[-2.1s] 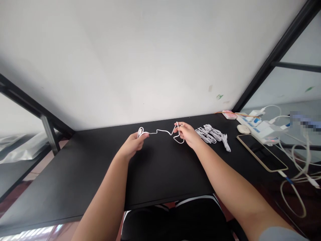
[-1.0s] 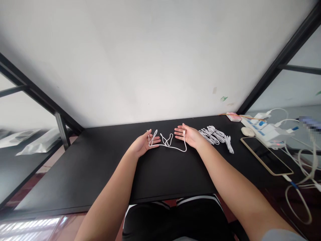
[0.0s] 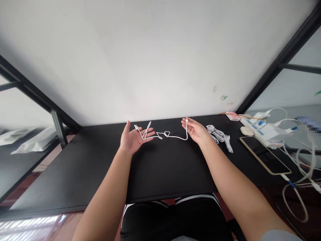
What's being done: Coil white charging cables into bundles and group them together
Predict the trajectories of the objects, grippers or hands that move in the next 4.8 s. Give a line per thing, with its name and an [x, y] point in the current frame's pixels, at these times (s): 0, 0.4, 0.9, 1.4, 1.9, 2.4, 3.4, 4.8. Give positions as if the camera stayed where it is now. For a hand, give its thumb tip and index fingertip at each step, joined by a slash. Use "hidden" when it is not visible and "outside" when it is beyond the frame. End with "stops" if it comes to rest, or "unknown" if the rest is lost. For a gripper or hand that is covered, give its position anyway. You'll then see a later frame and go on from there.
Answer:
white charging cable: [162, 135] [163, 138] [165, 143] [164, 129] [163, 135] [163, 140] [168, 138] [156, 130]
left hand: [130, 121]/[141, 130] [145, 126]/[144, 133] [155, 148]/[150, 147] [155, 133]/[147, 137] [163, 137]/[156, 131] [171, 147]/[161, 141] [167, 144]/[165, 148] [159, 134]/[156, 138]
right hand: [186, 122]/[188, 119] [182, 125]/[182, 122] [177, 159]/[177, 149] [173, 132]/[176, 137] [171, 130]/[172, 138] [164, 134]/[165, 141] [162, 140]/[163, 138] [172, 133]/[172, 134]

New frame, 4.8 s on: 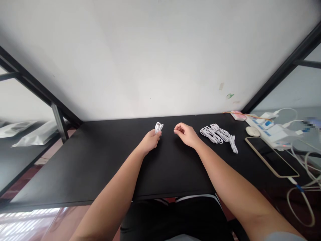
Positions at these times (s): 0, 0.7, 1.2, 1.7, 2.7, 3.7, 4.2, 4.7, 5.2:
white charging cable: [159, 128] [166, 129] [165, 130] [167, 131] [166, 134] [167, 132] [163, 129] [162, 134] [164, 133]
left hand: [162, 132]/[158, 136] [166, 129]/[165, 137] [163, 126]/[165, 137] [166, 127]/[164, 138] [167, 132]/[164, 142] [171, 133]/[169, 139] [167, 128]/[166, 136] [163, 124]/[167, 134] [163, 124]/[169, 135]
right hand: [175, 131]/[176, 132] [167, 135]/[171, 136] [166, 135]/[169, 137] [166, 137]/[165, 130] [164, 140]/[165, 138] [169, 139]/[168, 140] [167, 136]/[168, 140] [166, 136]/[166, 138] [163, 139]/[165, 138]

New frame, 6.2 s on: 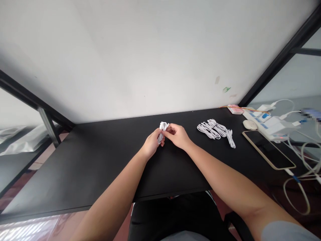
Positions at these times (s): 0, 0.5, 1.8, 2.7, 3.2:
left hand: [163, 129]/[164, 135] [162, 128]/[163, 128] [164, 129]/[164, 137] stops
right hand: [161, 133]/[163, 132] [164, 130]/[169, 126] [164, 130]/[166, 126] [163, 134]/[163, 136] [164, 135]/[164, 136]

